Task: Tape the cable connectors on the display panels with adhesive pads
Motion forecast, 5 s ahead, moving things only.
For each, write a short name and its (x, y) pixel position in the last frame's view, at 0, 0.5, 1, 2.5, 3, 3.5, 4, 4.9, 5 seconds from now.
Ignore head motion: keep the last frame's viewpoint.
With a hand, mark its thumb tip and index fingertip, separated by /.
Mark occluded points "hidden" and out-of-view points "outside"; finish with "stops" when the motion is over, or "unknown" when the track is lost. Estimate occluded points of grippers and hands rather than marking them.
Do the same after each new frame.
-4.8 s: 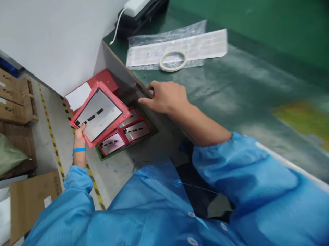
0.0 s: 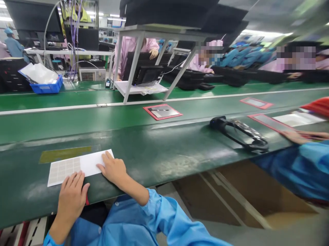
display panel on pink bubble wrap: (162, 111) (162, 111) (158, 111) (149, 154) (152, 159) stops
black tweezers: hidden hidden hidden (180, 167) (132, 174) (110, 146) (107, 144) stops
white sheet of grey adhesive pads: (81, 167) (86, 162) (86, 162) (86, 162) (86, 162) (90, 171) stops
left hand: (87, 184)/(85, 174) (91, 182)/(91, 174) (90, 184)/(93, 171) (140, 174)/(135, 164) (129, 190)/(130, 186) (102, 182)/(98, 174) (97, 160)/(95, 156) (97, 161)/(96, 152) (98, 161)/(96, 153)
right hand: (98, 165)/(103, 156) (138, 131)/(142, 130) (149, 123)/(152, 120) (171, 160)/(168, 164) (135, 155)/(130, 170) (103, 143)/(107, 146) (101, 141)/(105, 145) (102, 144)/(103, 145) (102, 144)/(103, 145)

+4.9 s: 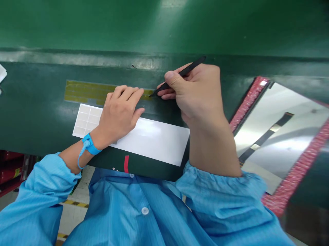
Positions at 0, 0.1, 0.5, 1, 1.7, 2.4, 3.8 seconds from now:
black tweezers: (177, 77) (178, 78) (211, 77) outside outside outside outside
small yellow tape piece: (147, 96) (147, 96) (165, 98) (264, 156) (261, 159) (264, 158) (261, 158)
left hand: (141, 109)/(143, 93) (141, 110)/(142, 93) (138, 107)/(140, 90) (207, 141)/(225, 131) (233, 167)/(248, 148) (237, 167)/(248, 149) (229, 163)/(254, 154)
right hand: (163, 76)/(166, 79) (163, 75)/(167, 79) (198, 58)/(196, 77) outside/(323, 151) (315, 139)/outside (317, 140)/(328, 149) (312, 138)/outside

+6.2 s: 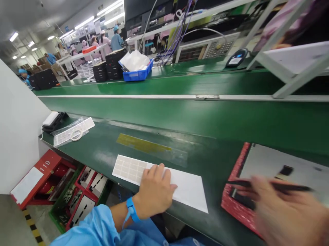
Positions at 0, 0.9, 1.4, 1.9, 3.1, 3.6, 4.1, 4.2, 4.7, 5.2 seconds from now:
black tweezers: (270, 186) (166, 161) (162, 160) (157, 159) outside outside stops
white sheet of grey adhesive pads: (159, 182) (157, 171) stops
grey adhesive pad: hidden hidden hidden (145, 170) (306, 215) (298, 215) (299, 215) (298, 215) (297, 222) (295, 222)
left hand: (175, 186)/(168, 172) (149, 175)/(147, 163) (151, 178)/(148, 164) (150, 177)/(147, 163) (270, 216)/(274, 200) (266, 218)/(278, 202) (266, 219)/(280, 204) (267, 219)/(280, 204) (263, 217)/(288, 207) (265, 220)/(285, 207)
right hand: (229, 169)/(242, 179) (160, 160)/(165, 161) (156, 161)/(158, 160) (153, 160)/(154, 160) outside outside outside outside outside outside

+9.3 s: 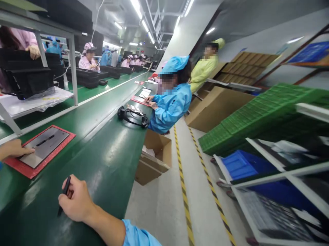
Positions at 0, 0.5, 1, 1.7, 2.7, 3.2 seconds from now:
display panel on pink bubble wrap: (43, 148) (39, 156) (27, 178) outside outside outside
black tweezers: (64, 195) (67, 187) (94, 163) (102, 175) outside outside
right hand: (61, 198)/(64, 191) (64, 189)/(67, 183) (95, 154)/(94, 155) (100, 167)/(99, 172) outside outside

